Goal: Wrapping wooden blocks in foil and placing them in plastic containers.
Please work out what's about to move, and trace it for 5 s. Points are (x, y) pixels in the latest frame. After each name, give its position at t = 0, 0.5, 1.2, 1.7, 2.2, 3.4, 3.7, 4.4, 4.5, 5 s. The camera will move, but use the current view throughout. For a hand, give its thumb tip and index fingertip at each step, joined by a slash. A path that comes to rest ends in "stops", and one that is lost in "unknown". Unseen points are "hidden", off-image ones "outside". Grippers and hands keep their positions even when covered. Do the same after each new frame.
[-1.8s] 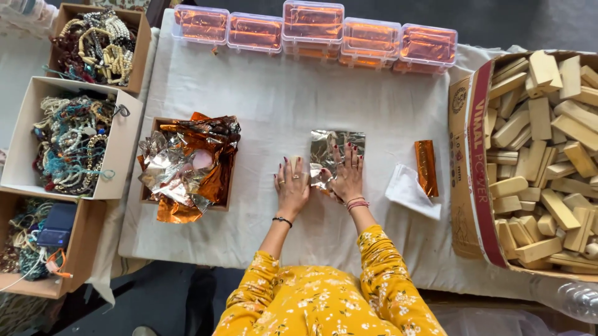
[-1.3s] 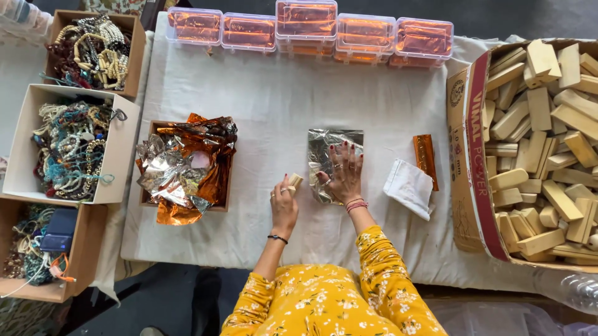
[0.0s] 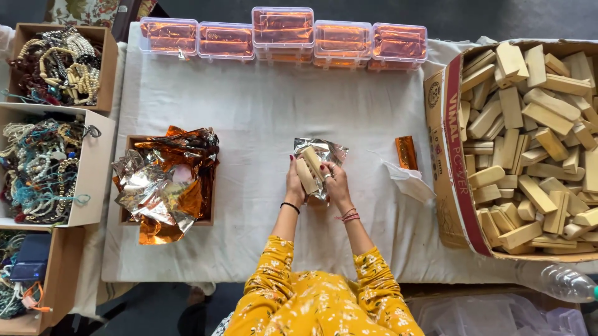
left hand: (294, 156)/(308, 152) (298, 156)/(307, 154) (307, 160)/(303, 154) (317, 181)/(300, 157) (304, 199)/(294, 162) (302, 158)/(299, 155) (301, 157)/(298, 153) (293, 166)/(286, 151) (290, 168)/(287, 153) (306, 186)/(311, 170)
right hand: (323, 165)/(321, 163) (307, 182)/(317, 170) (310, 183)/(320, 165) (325, 177)/(327, 157) (322, 175)/(314, 158) (331, 154)/(333, 158) (333, 157)/(342, 153) (317, 183)/(315, 164) (318, 185)/(316, 169) (326, 190)/(323, 168)

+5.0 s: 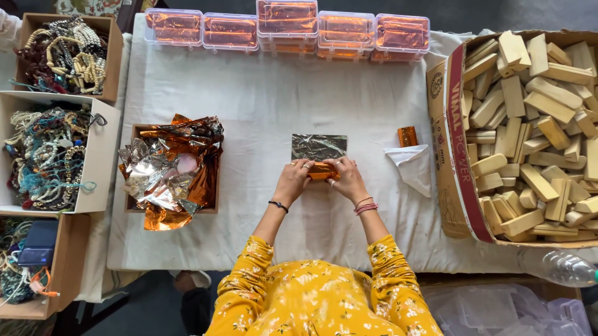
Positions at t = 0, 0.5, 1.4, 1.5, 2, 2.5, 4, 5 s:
orange and silver foil sheet: (320, 159) (320, 162) (320, 166) (321, 165) (319, 167) (315, 175) (312, 181) (324, 194)
left hand: (309, 179)/(313, 162) (305, 182)/(306, 165) (307, 186)/(306, 167) (306, 186)/(306, 166) (305, 185)/(304, 167) (307, 184)/(301, 171) (305, 188)/(299, 179) (310, 194)/(317, 181)
right hand: (328, 182)/(326, 160) (327, 184)/(330, 169) (333, 170)/(341, 161) (342, 157)/(350, 148) (327, 152)/(327, 147) (322, 181)/(323, 175) (326, 184)/(323, 178) (335, 191)/(334, 184)

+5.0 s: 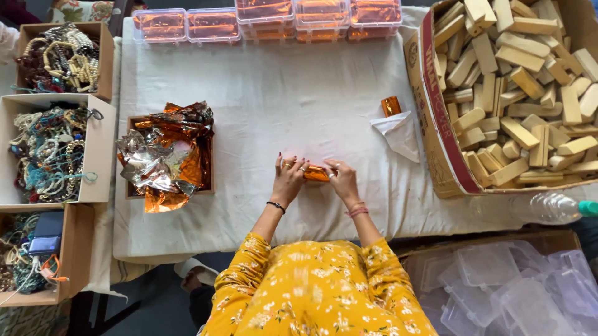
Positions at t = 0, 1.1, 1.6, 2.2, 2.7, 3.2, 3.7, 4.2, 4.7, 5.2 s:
orange and silver foil sheet: (316, 173) (313, 174) (312, 173) (312, 176) (312, 180) (312, 179) (309, 178) stops
clear plastic container with yellow sticker: hidden hidden hidden (370, 157) (365, 139) (421, 238) outside stops
clear hinged plastic container: (534, 308) (534, 308) (534, 308) (534, 308) (534, 308) (534, 308) (534, 308) (529, 298) (462, 248) (478, 258)
left hand: (303, 175)/(308, 161) (306, 182)/(308, 165) (304, 181)/(305, 165) (305, 186)/(304, 168) (303, 190)/(304, 172) (303, 189)/(303, 171) (300, 187)/(300, 170) stops

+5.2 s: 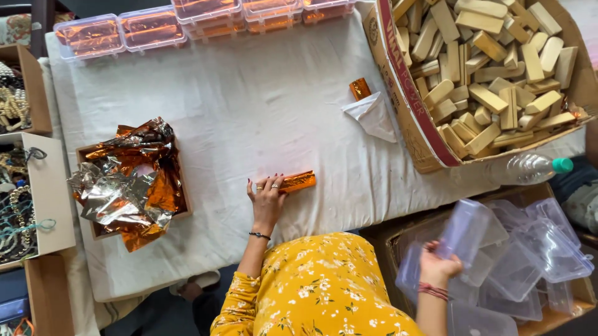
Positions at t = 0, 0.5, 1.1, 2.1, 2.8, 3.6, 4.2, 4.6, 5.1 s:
orange and silver foil sheet: (292, 183) (293, 186) (292, 184) (291, 130) (289, 132) (292, 134) (287, 136) (287, 138) (286, 142)
clear hinged plastic container: (464, 233) (372, 179) (282, 125) (287, 124) stops
left hand: (285, 195)/(282, 177) (287, 199)/(283, 181) (289, 198)/(281, 179) (286, 136)/(282, 130) (286, 143)/(278, 130) (283, 143)/(280, 134) (277, 143)/(277, 136) (273, 139)/(276, 134) (271, 139)/(268, 134)
right hand: (453, 252)/(443, 239) (373, 210)/(366, 207) (313, 139)/(315, 138) (315, 146)/(316, 144) (315, 144)/(318, 138) (305, 143)/(307, 124) (300, 137)/(297, 129) stops

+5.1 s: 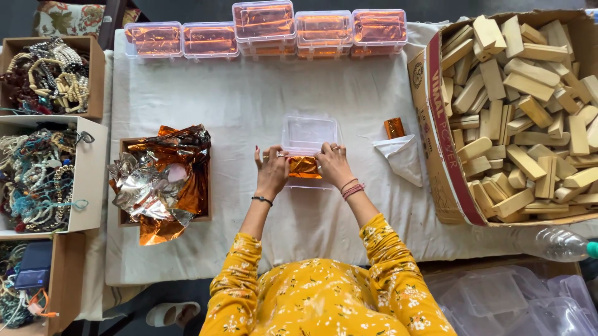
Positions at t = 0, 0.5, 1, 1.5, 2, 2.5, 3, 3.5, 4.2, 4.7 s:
left hand: (289, 161)/(287, 155) (295, 177)/(295, 166) (296, 178)/(294, 176) (295, 173)/(296, 158) (292, 166)/(294, 157) (288, 167)/(292, 148) (281, 167)/(273, 146) (138, 248)/(93, 263) (274, 165)/(298, 165) (272, 164)/(296, 157)
right hand: (319, 162)/(316, 158) (313, 181)/(313, 169) (314, 179)/(314, 175) (320, 174)/(318, 159) (323, 174)/(322, 155) (323, 170)/(321, 150) (322, 172)/(333, 148) (368, 169)/(381, 157) (306, 168)/(305, 156) (308, 172)/(305, 155)

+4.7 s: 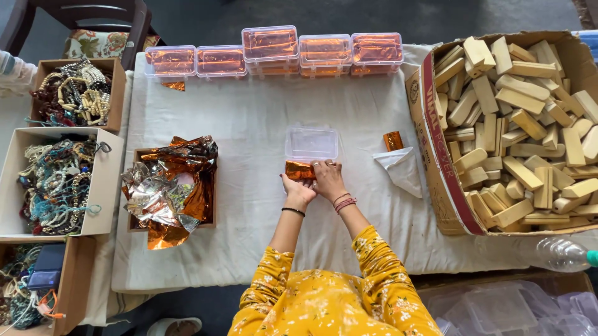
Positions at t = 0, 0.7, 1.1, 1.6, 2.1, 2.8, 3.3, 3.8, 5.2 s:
left hand: (281, 173)/(304, 168) (310, 167)/(310, 165) (304, 173)/(309, 161) (304, 172)/(305, 163) (311, 172)/(309, 166) (312, 175)/(311, 172) (308, 179)/(305, 174) (311, 178)/(312, 165) (334, 182)/(333, 165)
right hand: (315, 182)/(312, 164) (312, 184)/(314, 169) (324, 165)/(320, 165) (319, 174)/(319, 166) (317, 174)/(317, 170) (319, 176)/(319, 168) (321, 175)/(318, 166) (324, 175)/(325, 163) (405, 162)/(412, 154)

